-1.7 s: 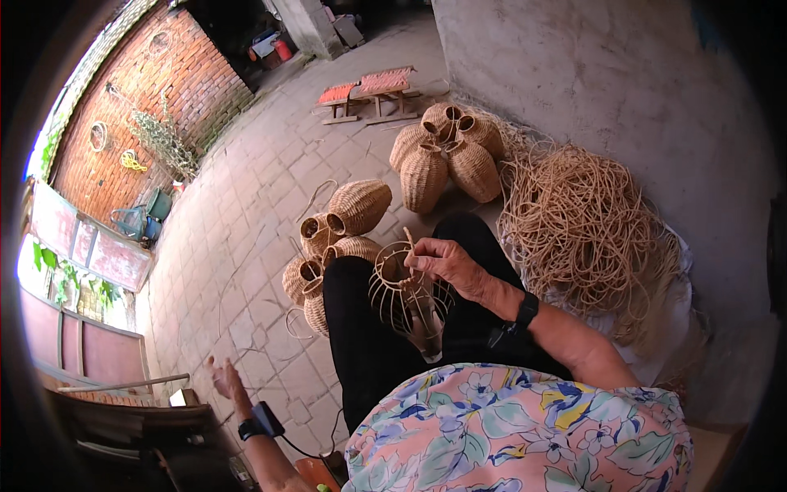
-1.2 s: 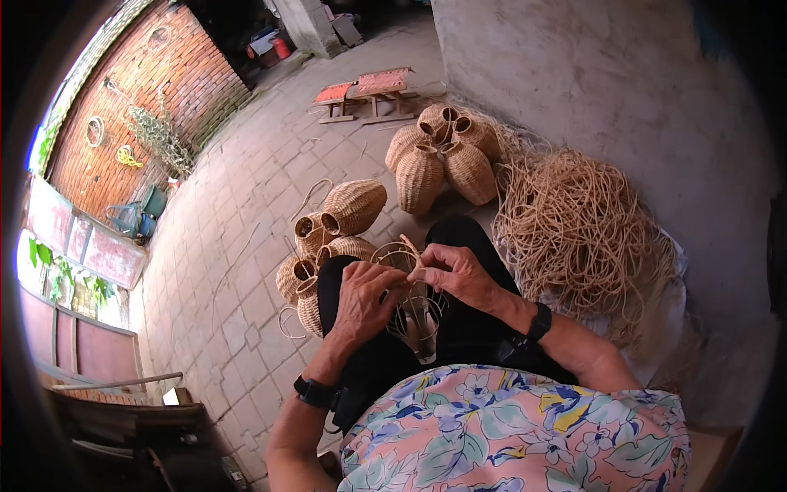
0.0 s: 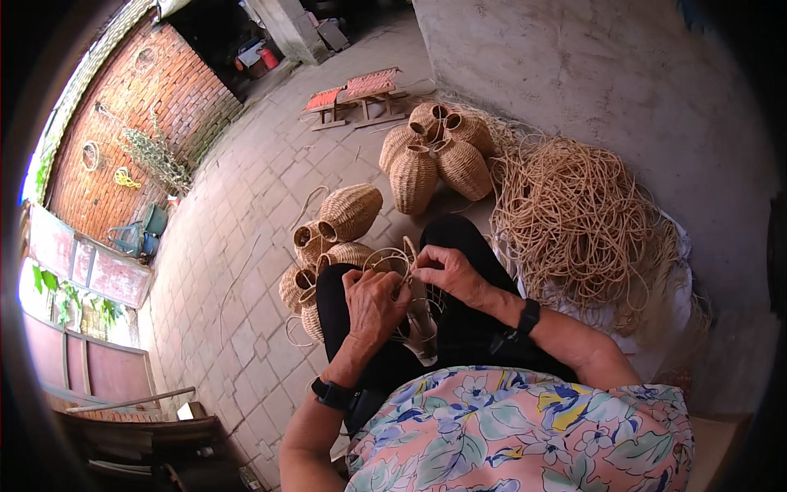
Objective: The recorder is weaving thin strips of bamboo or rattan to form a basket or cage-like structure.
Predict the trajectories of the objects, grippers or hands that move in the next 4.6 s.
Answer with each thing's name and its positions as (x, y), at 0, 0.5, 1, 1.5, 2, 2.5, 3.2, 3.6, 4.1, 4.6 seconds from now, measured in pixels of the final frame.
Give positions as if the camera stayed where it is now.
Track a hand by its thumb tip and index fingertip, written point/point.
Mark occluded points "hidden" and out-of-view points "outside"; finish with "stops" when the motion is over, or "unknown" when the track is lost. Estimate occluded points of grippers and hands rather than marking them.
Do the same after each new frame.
unfinished wicker basket frame: (407, 301) (407, 302) (407, 301) (405, 302) (399, 301) (402, 302) (398, 292) stops
long twisted straw cord: (409, 252) (405, 254) (409, 252) (407, 259) (405, 258) (403, 264) (457, 210) (428, 253) (474, 268) (452, 251)
left hand: (407, 287)/(400, 285) (407, 294)/(403, 286) (406, 298)/(403, 286) (405, 295)/(397, 291) (390, 295)/(387, 288) (398, 290)/(392, 275) (397, 271)/(386, 270) (385, 263)/(384, 246) (380, 261)/(370, 241) (378, 262)/(365, 241)
right hand: (414, 274)/(416, 271) (413, 265)/(417, 263) (418, 268)/(422, 267) (421, 286)/(423, 277) (411, 292)/(412, 285) (406, 283)/(408, 275) (575, 136)/(575, 120) (444, 307)/(444, 294) (569, 208)/(571, 204) (493, 247)/(492, 248)

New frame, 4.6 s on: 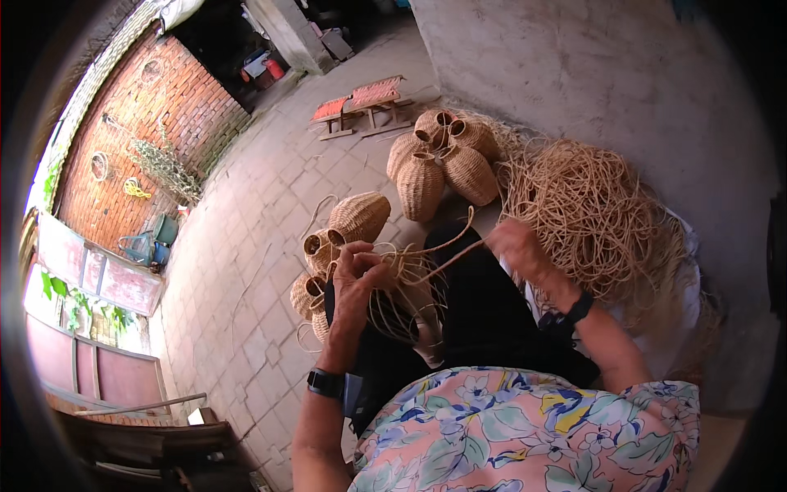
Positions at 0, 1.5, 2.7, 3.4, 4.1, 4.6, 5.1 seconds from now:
long twisted straw cord: (457, 256) (423, 250) (450, 225) (436, 233) (427, 242) (468, 231) (475, 233)
left hand: (384, 267)/(372, 247) (377, 276)/(379, 258) (398, 267)/(393, 264) (400, 272)/(394, 268) stops
right hand: (498, 250)/(496, 251) (428, 255)/(410, 241) (512, 211)/(516, 212) (456, 224)/(461, 224) (427, 225)/(422, 205) (586, 206)/(591, 218) (492, 216)/(492, 201)

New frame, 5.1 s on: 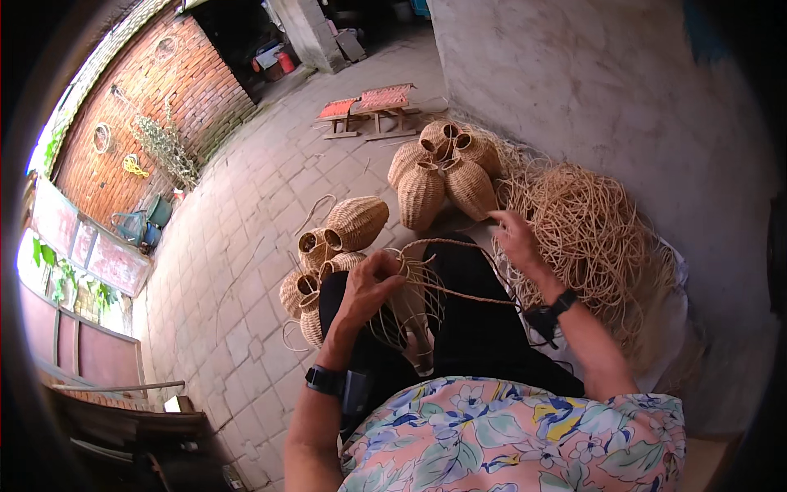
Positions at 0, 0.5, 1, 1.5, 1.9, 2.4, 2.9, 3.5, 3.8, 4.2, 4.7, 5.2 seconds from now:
long twisted straw cord: (473, 246) (469, 298) (430, 289) (414, 274) (413, 278) (415, 273) (405, 269) (437, 241) (436, 246) (435, 250) (435, 252) (436, 259)
left hand: (401, 279)/(393, 273) (398, 286)/(390, 277) (395, 279)/(397, 264) (390, 272)/(382, 252) (383, 272)/(378, 255) (391, 279)/(386, 271) (395, 280)/(394, 274) (398, 278)/(402, 264) (403, 279)/(404, 264) (399, 296)/(394, 290) (397, 296)/(396, 290) (397, 295)/(393, 284)
right hand: (492, 231)/(493, 217) (509, 216)/(513, 217) (435, 297)/(438, 291) (420, 281)/(422, 276) (416, 287)/(418, 281) (423, 278)/(430, 274) (406, 276)/(412, 270) (419, 301)/(414, 287) (412, 299)/(411, 285) (413, 300)/(415, 290) (407, 296)/(411, 289) (405, 285)/(406, 305)

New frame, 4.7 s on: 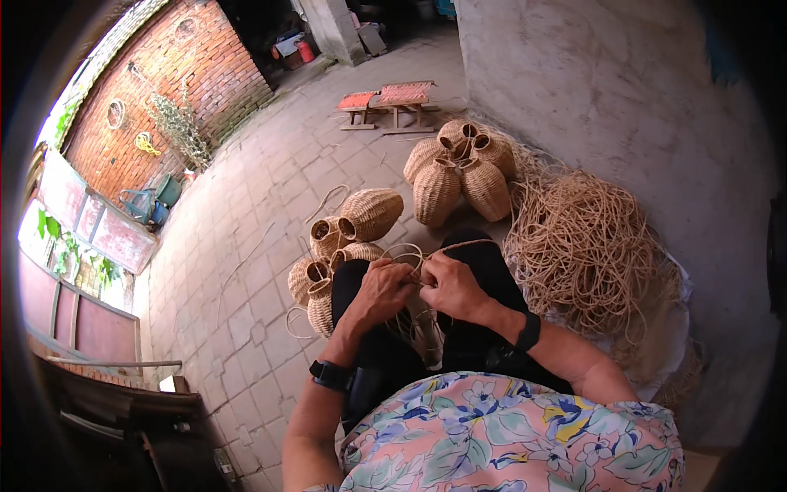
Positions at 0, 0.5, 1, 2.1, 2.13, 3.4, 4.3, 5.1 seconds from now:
unfinished wicker basket frame: (414, 304) (413, 300) (417, 296) (412, 288) (409, 288) (409, 295) (415, 292) (416, 296)
long twisted straw cord: (453, 246) (455, 252) (498, 217) (479, 287) (475, 287) (405, 253) (462, 223) (437, 251)
left hand: (412, 287)/(412, 281) (412, 286)/(408, 275) (405, 268)/(400, 254) (393, 260)/(384, 239) (392, 260)/(383, 240) (394, 270)/(394, 250) (410, 273)/(412, 268) (413, 277)/(415, 272)
right hand: (422, 288)/(426, 281) (423, 275)/(422, 296) (632, 159)/(625, 170) (547, 240)/(551, 240) (528, 253)/(533, 249) (415, 262)/(404, 254) (597, 239)/(606, 247) (443, 291)/(446, 288)

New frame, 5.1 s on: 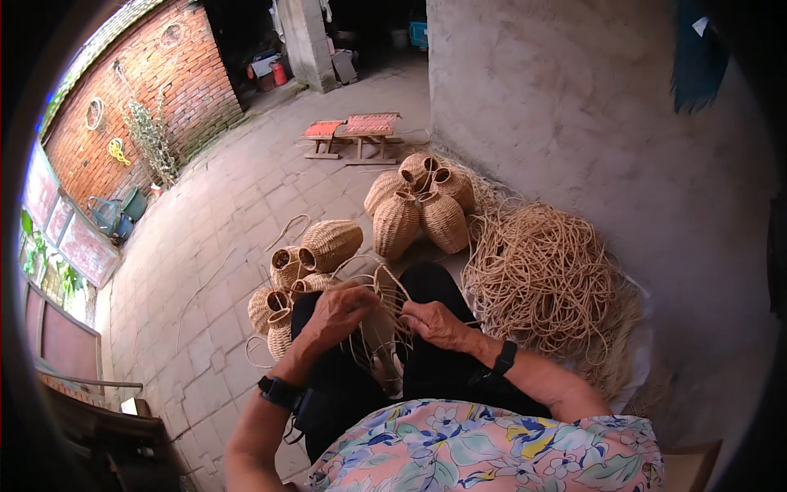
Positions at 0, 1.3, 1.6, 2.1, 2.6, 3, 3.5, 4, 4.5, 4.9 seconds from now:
long twisted straw cord: (396, 283) (399, 283) (400, 284) (405, 290) (415, 298) (452, 292) (438, 298) (455, 299) (420, 291) (421, 313)
left hand: (372, 309)/(374, 304) (452, 489)/(454, 478) (439, 465)/(439, 469) (334, 288)/(334, 287) (368, 298)/(364, 300) (378, 303)/(374, 307) (378, 305)/(375, 306) (376, 303)/(372, 307) (349, 294)/(349, 303) (366, 316)/(361, 318)
right hand: (402, 322)/(404, 319) (404, 323)/(411, 324) (403, 324)/(410, 325) (401, 327)/(407, 328) (428, 318)/(435, 318) (525, 291)/(528, 287) (439, 282)/(435, 273) (471, 286)/(478, 286) (505, 292)/(508, 296) (545, 318)/(550, 321)

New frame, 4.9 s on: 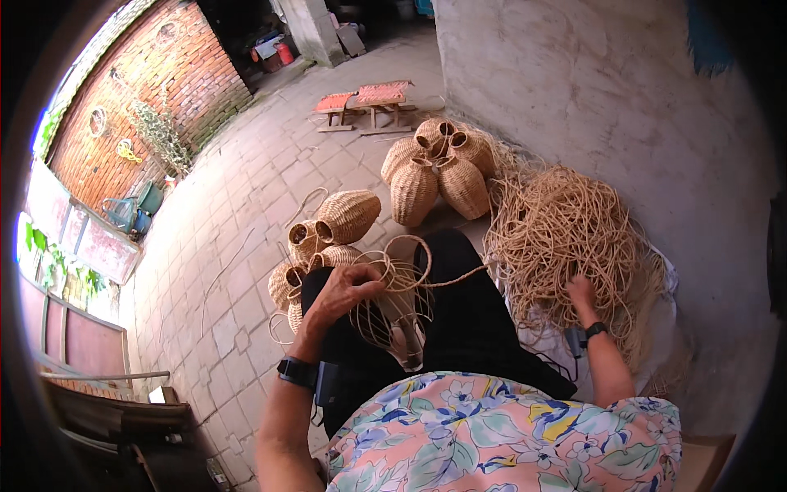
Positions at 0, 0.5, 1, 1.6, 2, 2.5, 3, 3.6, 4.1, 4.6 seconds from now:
long twisted straw cord: (443, 282) (430, 260) (427, 260) (440, 258) (436, 284) (456, 268) (397, 273) (458, 271) (458, 246) (396, 274)
right hand: (569, 286)/(574, 290) (441, 267)/(443, 250) (431, 240)/(427, 252) (449, 240)/(432, 256) (462, 286)/(458, 287) (531, 260)/(535, 260) (403, 275)/(391, 265) (527, 265)/(526, 264) (517, 263)/(525, 265) (398, 288)/(410, 280)

